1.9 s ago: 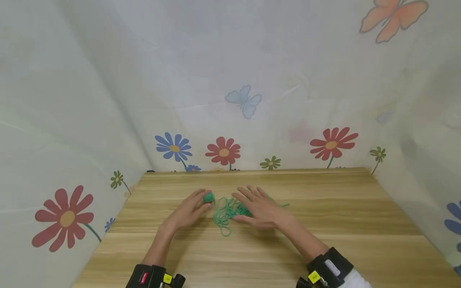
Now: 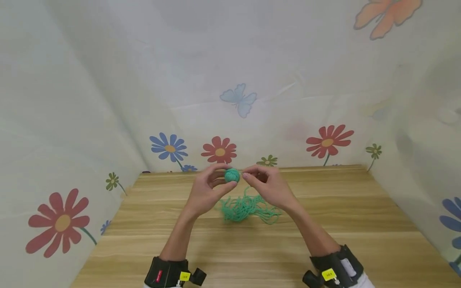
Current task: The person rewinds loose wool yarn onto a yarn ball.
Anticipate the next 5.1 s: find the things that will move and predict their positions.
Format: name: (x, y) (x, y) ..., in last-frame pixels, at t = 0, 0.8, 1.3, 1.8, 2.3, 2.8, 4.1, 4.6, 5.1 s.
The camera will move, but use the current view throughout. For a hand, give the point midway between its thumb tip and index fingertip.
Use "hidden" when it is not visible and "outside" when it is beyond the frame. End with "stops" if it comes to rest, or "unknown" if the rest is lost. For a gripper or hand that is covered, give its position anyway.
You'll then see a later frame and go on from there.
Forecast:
green yarn ball: (232, 176) (249, 177) (252, 182) (255, 187) (248, 178) (249, 176) (256, 185) (248, 174) (254, 183)
left hand: (236, 176) (252, 177) (254, 182) (257, 187) (249, 179) (251, 178) (255, 185) (249, 177) (255, 184)
right hand: (245, 175) (262, 176) (264, 178) (263, 177) (255, 190) (254, 201) (261, 184) (258, 199) (264, 192)

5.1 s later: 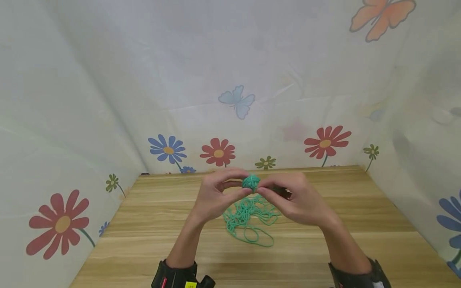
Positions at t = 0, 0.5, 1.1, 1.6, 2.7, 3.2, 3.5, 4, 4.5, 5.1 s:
green yarn ball: (251, 183) (257, 196) (258, 196) (249, 180) (254, 191) (258, 197) (259, 200) (251, 185) (246, 177) (252, 186)
left hand: (252, 184) (256, 194) (255, 195) (249, 181) (255, 192) (256, 196) (257, 199) (250, 185) (246, 179) (252, 187)
right hand: (261, 193) (261, 185) (260, 181) (256, 196) (261, 191) (262, 184) (264, 179) (258, 189) (257, 203) (263, 195)

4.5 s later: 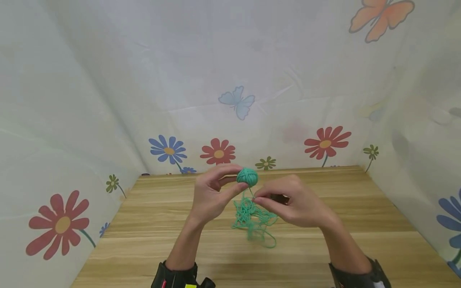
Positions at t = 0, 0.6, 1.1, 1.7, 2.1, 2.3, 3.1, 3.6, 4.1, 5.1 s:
green yarn ball: (247, 177) (253, 185) (257, 195) (260, 202) (255, 189) (250, 181) (255, 185) (258, 195) (258, 202) (252, 187)
loose green yarn: (253, 218) (257, 217) (258, 218) (263, 217) (262, 216) (261, 216) (261, 215) (260, 214) (265, 223) (264, 223)
left hand: (247, 178) (253, 187) (256, 194) (258, 200) (253, 189) (249, 182) (255, 187) (257, 195) (257, 201) (252, 187)
right hand: (258, 202) (265, 194) (264, 187) (267, 176) (260, 184) (258, 195) (264, 200) (267, 185) (266, 183) (258, 201)

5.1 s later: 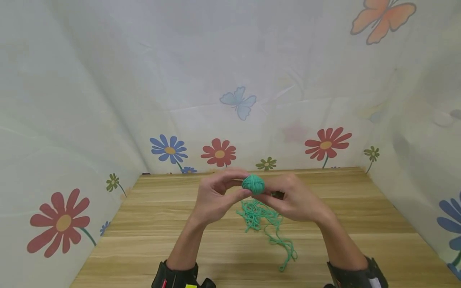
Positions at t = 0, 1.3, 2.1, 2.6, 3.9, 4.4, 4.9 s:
green yarn ball: (254, 185) (259, 197) (260, 200) (250, 181) (257, 192) (260, 200) (259, 198)
loose green yarn: (265, 221) (268, 228) (278, 226) (277, 227) stops
left hand: (253, 185) (258, 196) (258, 199) (250, 182) (258, 193) (259, 199) (256, 197)
right hand: (260, 199) (266, 190) (266, 178) (258, 194) (265, 193) (266, 183) (264, 179)

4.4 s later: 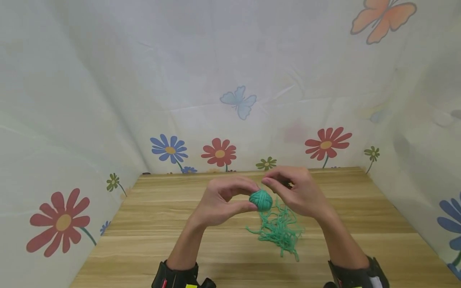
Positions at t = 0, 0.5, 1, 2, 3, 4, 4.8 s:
green yarn ball: (261, 200) (259, 198) (251, 180) (256, 187) (259, 200) (251, 181) (259, 199)
left hand: (259, 199) (257, 197) (250, 181) (256, 188) (258, 198) (251, 182) (257, 198)
right hand: (266, 183) (264, 179) (256, 198) (266, 187) (265, 179) (264, 206) (265, 185)

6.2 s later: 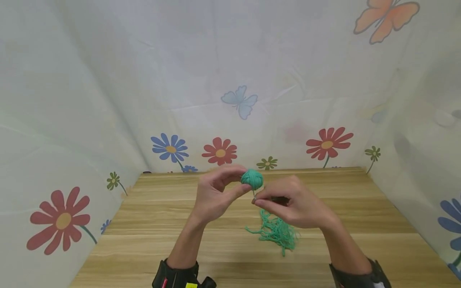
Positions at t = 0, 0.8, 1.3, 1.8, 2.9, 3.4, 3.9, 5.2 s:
green yarn ball: (252, 179) (259, 191) (263, 200) (258, 190) (256, 184) (261, 196) (262, 197) (255, 181)
left hand: (251, 181) (258, 191) (261, 199) (257, 189) (256, 186) (260, 195) (260, 196) (254, 182)
right hand: (260, 205) (268, 185) (268, 181) (263, 189) (267, 195) (267, 187) (269, 176) (270, 194)

